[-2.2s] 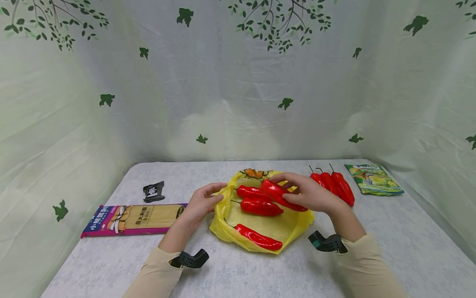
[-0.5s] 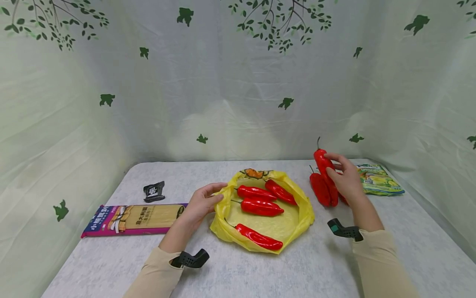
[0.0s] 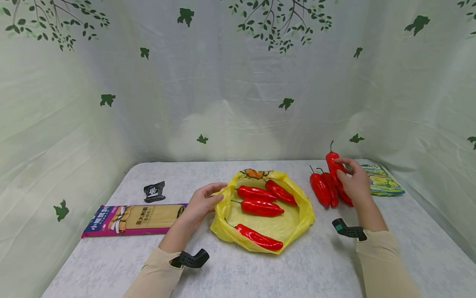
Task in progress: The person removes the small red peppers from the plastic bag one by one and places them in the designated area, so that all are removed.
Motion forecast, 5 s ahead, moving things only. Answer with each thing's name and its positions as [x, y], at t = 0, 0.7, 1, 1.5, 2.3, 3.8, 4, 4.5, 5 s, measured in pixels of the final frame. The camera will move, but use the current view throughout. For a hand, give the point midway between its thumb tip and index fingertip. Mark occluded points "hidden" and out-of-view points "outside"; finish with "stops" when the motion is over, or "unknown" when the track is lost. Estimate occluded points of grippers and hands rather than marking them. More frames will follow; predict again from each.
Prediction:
red pepper: [335, 167] [348, 174] [352, 177] [352, 179] [345, 183] hidden hidden [354, 188] [354, 188]
right hand: [330, 165] [346, 172] [349, 175] [349, 179] [341, 181] [324, 154] [313, 156] [287, 171] [267, 191]

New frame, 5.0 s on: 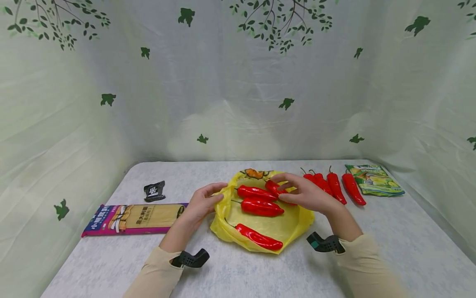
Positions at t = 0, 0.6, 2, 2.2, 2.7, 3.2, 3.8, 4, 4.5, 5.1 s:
long red pepper: [259, 238] [259, 238] [259, 238] [259, 238] [259, 238] [259, 234] [263, 217] [271, 214] [294, 208] [320, 215]
right hand: [267, 191] [256, 209] [242, 232] [242, 232] [240, 233] [242, 227] [250, 206] [257, 202] [283, 193] [310, 198]

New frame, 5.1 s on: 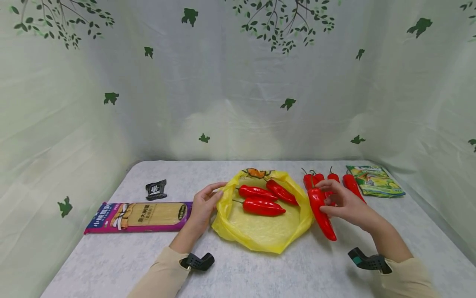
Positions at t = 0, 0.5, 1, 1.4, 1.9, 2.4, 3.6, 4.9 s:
long red pepper: [321, 214] [328, 222] [330, 228] stops
right hand: [311, 198] [315, 206] [316, 213] [317, 214] [318, 214] [314, 201] [266, 192] [248, 201]

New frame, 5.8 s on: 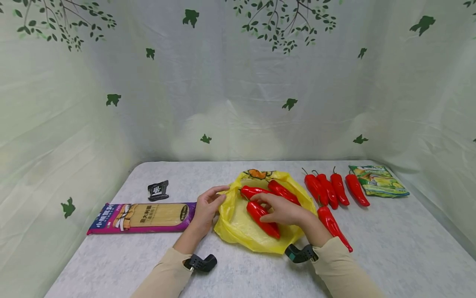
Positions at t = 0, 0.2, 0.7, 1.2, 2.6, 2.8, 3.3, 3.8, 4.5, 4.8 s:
red pepper: [263, 219] [263, 219] [266, 223] [267, 222] [329, 204] [337, 207] [348, 209] [351, 215] [349, 223] [348, 226]
right hand: [248, 211] [248, 212] [249, 214] [249, 211] [314, 191] [322, 192] [332, 195] [337, 200] [335, 210] [334, 212]

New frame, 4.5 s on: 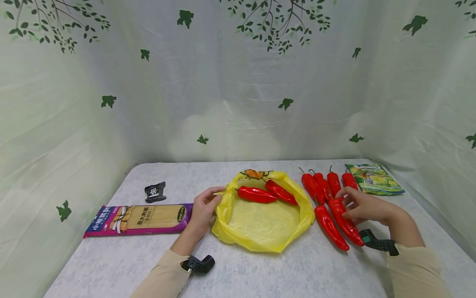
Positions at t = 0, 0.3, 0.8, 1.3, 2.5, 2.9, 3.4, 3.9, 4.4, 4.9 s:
right hand: [332, 208] [330, 211] [331, 212] [332, 213] [325, 192] [317, 187] [301, 183] [286, 185] [267, 185] [254, 187]

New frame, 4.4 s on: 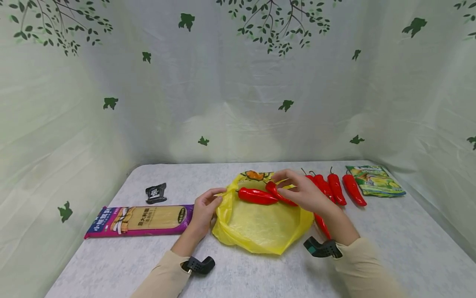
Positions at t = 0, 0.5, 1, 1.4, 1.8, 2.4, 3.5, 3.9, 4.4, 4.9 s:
red pepper: [257, 196] [257, 196] [254, 196] [252, 196] [253, 197] [256, 208] [262, 225] [266, 222] [275, 218] [292, 207]
right hand: [267, 186] [254, 188] [245, 190] [243, 192] [242, 195] [246, 205] [247, 216] [251, 212] [260, 206] [277, 194]

